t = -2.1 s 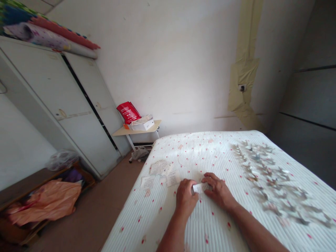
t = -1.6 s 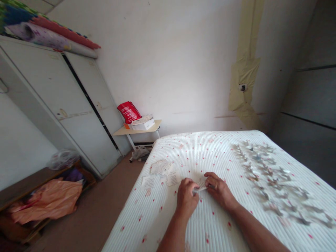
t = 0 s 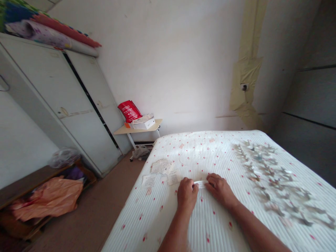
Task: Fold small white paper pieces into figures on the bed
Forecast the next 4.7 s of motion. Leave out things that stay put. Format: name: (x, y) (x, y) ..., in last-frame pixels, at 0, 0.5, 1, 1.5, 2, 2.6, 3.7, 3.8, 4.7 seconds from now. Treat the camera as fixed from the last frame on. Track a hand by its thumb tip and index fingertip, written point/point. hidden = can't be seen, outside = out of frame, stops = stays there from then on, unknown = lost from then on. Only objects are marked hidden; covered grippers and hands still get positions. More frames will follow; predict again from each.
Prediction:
small white printed paper: (201, 184) (201, 184) (201, 183) (202, 184) (201, 186) (204, 183) (206, 190) (205, 189) (199, 184)
left hand: (194, 184)/(195, 188) (195, 183)/(194, 185) (195, 184)/(194, 181) (196, 189)/(197, 179) (192, 187)/(195, 186) (199, 182)/(195, 175) (196, 191)/(203, 189) (195, 191)/(201, 189) (192, 185)/(194, 187)
right hand: (207, 183)/(209, 189) (208, 182)/(208, 187) (208, 184)/(204, 179) (208, 187)/(204, 180) (205, 184)/(205, 186) (206, 179)/(207, 180) (214, 187)/(205, 180) (215, 192)/(204, 186) (205, 181)/(207, 186)

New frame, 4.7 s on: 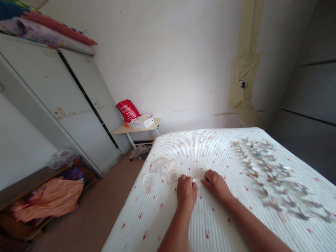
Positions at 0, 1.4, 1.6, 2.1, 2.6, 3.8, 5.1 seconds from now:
left hand: (192, 183)/(193, 184) (193, 184)/(195, 183) (193, 184)/(195, 180) (193, 184)/(195, 177) (193, 184)/(195, 177) (196, 188)/(196, 184) (191, 189)/(195, 184)
right hand: (205, 179)/(206, 184) (205, 179)/(202, 181) (204, 178)/(204, 184) (205, 180)/(204, 185) (206, 180)/(205, 184) (203, 185)/(202, 182) (211, 185)/(202, 182)

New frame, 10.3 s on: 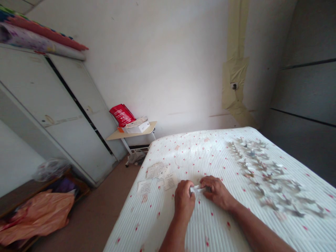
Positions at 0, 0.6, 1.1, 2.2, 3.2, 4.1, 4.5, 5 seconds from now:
left hand: (189, 195)/(194, 189) (191, 194)/(197, 192) (188, 188)/(192, 187) (190, 190)/(194, 186) (193, 192)/(197, 190) (194, 190)/(195, 189) stops
right hand: (209, 193)/(201, 190) (206, 191)/(202, 192) (204, 182)/(204, 184) (207, 180)/(203, 182) (203, 187)/(204, 188) (201, 189)/(204, 190) (201, 189)/(202, 192) (200, 190)/(200, 193)

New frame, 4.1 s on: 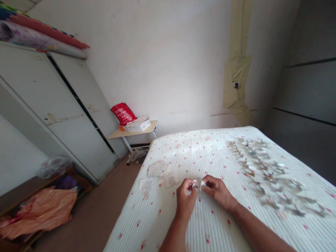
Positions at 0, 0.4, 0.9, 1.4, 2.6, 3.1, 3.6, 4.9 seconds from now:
small white printed paper: (198, 184) (199, 185) (200, 187) (199, 185) (198, 184) (202, 188) stops
left hand: (195, 188)/(195, 187) (196, 188)/(196, 184) (196, 190)/(199, 191) (196, 189)/(200, 190) (197, 188)/(198, 182) (198, 192)/(201, 187) (199, 191)/(202, 193) (200, 195)/(203, 191)
right hand: (202, 187)/(205, 189) (201, 188)/(203, 190) (201, 188)/(201, 191) (200, 186)/(200, 190) (201, 186)/(203, 191) (209, 189)/(209, 193) (210, 187)/(206, 189) (214, 188)/(205, 187)

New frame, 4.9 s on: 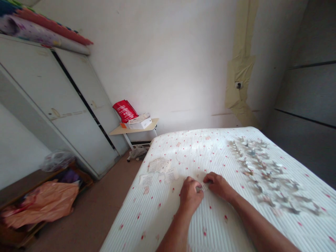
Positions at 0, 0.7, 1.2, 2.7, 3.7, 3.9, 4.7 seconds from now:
right hand: (213, 186)/(204, 184) (205, 181)/(204, 184) (208, 182)/(203, 182) (204, 180)/(205, 181) (203, 186)/(204, 184) (206, 186)/(204, 184) (203, 182)/(201, 186)

